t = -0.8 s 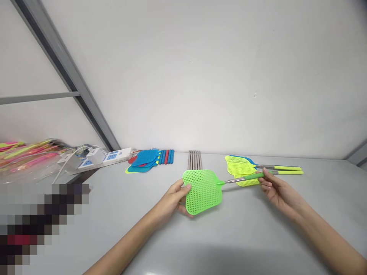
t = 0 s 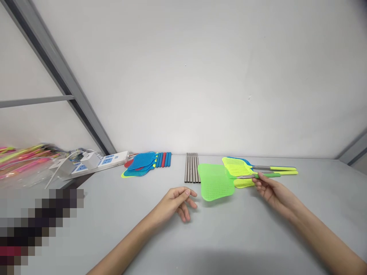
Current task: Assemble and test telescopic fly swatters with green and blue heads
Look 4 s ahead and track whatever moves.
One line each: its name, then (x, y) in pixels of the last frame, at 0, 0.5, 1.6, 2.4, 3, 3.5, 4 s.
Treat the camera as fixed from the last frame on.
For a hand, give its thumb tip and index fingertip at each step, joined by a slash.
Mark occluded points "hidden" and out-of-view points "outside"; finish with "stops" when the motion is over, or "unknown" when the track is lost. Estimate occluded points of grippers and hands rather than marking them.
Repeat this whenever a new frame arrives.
green fly swatter: (234, 178) (239, 177) (227, 184) (258, 167) stops
blue mesh swatter head: (143, 160) (143, 160) (143, 160) (144, 159) (142, 160) (162, 163) (169, 167)
left hand: (193, 190)/(196, 198) (194, 190)/(198, 193) (187, 184)/(189, 202) (147, 171)/(149, 165) (148, 166)/(153, 160) (165, 174)/(172, 164) (169, 179)/(178, 168)
right hand: (257, 175)/(257, 175) (259, 174)/(262, 174) (250, 178)/(249, 180) (288, 172)/(285, 168) (260, 175)/(255, 172) (209, 176)/(202, 173) (217, 172)/(215, 173)

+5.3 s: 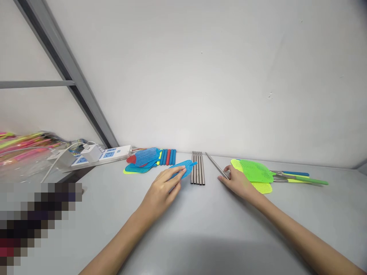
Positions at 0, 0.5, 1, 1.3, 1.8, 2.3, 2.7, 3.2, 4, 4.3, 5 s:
blue mesh swatter head: (181, 170) (182, 173) (199, 205) (207, 217) (207, 216) (210, 216) (214, 215) (215, 214) (212, 216) (214, 218) (216, 218)
telescopic metal rod: (217, 167) (225, 181) (242, 181) (242, 184) (242, 190) (246, 196) (251, 192) (251, 195) (251, 195) (252, 199) (253, 201)
left hand: (179, 182)/(190, 172) (179, 183)/(190, 171) (203, 224)/(219, 208) (218, 247)/(216, 204) (208, 236)/(206, 194) (210, 236)/(208, 193) (214, 235)/(211, 192) (213, 236)/(211, 192) (214, 232)/(207, 189) (213, 240)/(210, 192) (212, 240)/(216, 195)
right hand: (221, 176)/(224, 175) (235, 187)/(238, 197) (261, 188)/(265, 202) (262, 188)/(264, 201) (262, 188)/(265, 199) (264, 185)/(265, 191) (269, 183)/(268, 189) (269, 182)/(267, 188) (278, 183)/(271, 188) (275, 183)/(269, 190) (270, 184)/(277, 205)

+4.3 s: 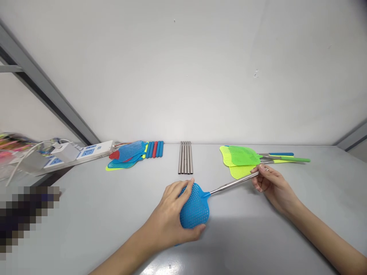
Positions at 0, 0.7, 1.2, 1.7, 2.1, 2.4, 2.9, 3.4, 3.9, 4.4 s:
blue mesh swatter head: (192, 208) (193, 208) (192, 212) (190, 211) (185, 200) (181, 207) (180, 210) (178, 204) (179, 208) (180, 209)
telescopic metal rod: (235, 183) (236, 186) (239, 199) (237, 198) (238, 192) (233, 197) (231, 199) (230, 201) (230, 209) (230, 212)
left hand: (199, 226)/(196, 181) (198, 227)/(200, 183) (196, 234)/(203, 183) (193, 232)/(201, 183) (180, 181)/(172, 160) (185, 185)/(189, 187) (187, 186)/(189, 190) (184, 184)/(187, 189) (188, 190)/(187, 198) (190, 191)/(186, 198)
right hand: (259, 166)/(254, 173) (254, 167)/(261, 187) (259, 190)/(262, 207) (254, 190)/(252, 202) (257, 186)/(256, 198) (249, 194)/(247, 203) (245, 197)/(253, 213) (244, 202)/(257, 216) (242, 208)/(249, 223) (243, 211)/(249, 226)

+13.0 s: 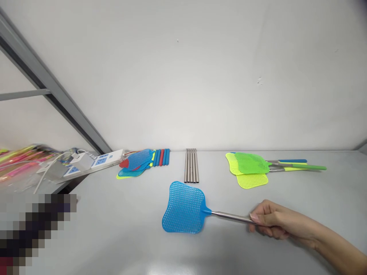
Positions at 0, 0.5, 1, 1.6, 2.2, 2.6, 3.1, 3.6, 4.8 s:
blue mesh swatter head: (186, 208) (240, 122) (300, 140) (338, 211) (331, 209) (337, 217) (333, 211) (337, 220) (335, 217)
telescopic metal rod: (236, 218) (256, 176) (262, 202) (260, 207) (255, 210) (251, 205) (246, 201) stops
blue handle grip: (168, 157) (168, 157) (168, 157) (166, 155) (162, 161) (187, 189) (191, 204) (191, 199) (195, 202)
right hand: (250, 217)/(253, 234) (261, 191)/(256, 198) (257, 205)/(256, 206) (254, 201)/(245, 212) (247, 199)/(240, 204) (245, 200)/(241, 205) (253, 193)/(235, 195) (252, 197)/(247, 198) (253, 198)/(246, 199)

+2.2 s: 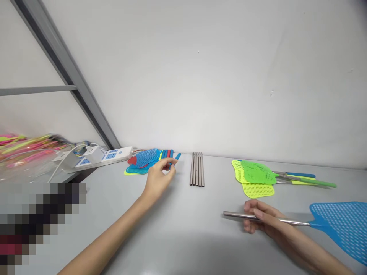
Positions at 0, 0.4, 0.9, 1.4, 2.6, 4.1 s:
blue mesh swatter head: (344, 225) (350, 234) (346, 228) (350, 237) (348, 234) (346, 225)
telescopic metal rod: (263, 219) (258, 213) (253, 209) stops
blue handle grip: (175, 160) (201, 189) (203, 204) (202, 200) (206, 204) (213, 207)
left hand: (174, 167)/(178, 164) (188, 188)/(193, 186) (194, 193)/(198, 194) (191, 191)/(195, 190) (200, 203)/(204, 200) (203, 208)/(206, 207)
right hand: (254, 207)/(247, 212) (252, 208)/(248, 212) (261, 202)/(242, 202) (260, 206)/(255, 206) (260, 206)/(254, 207) (259, 204)/(257, 208)

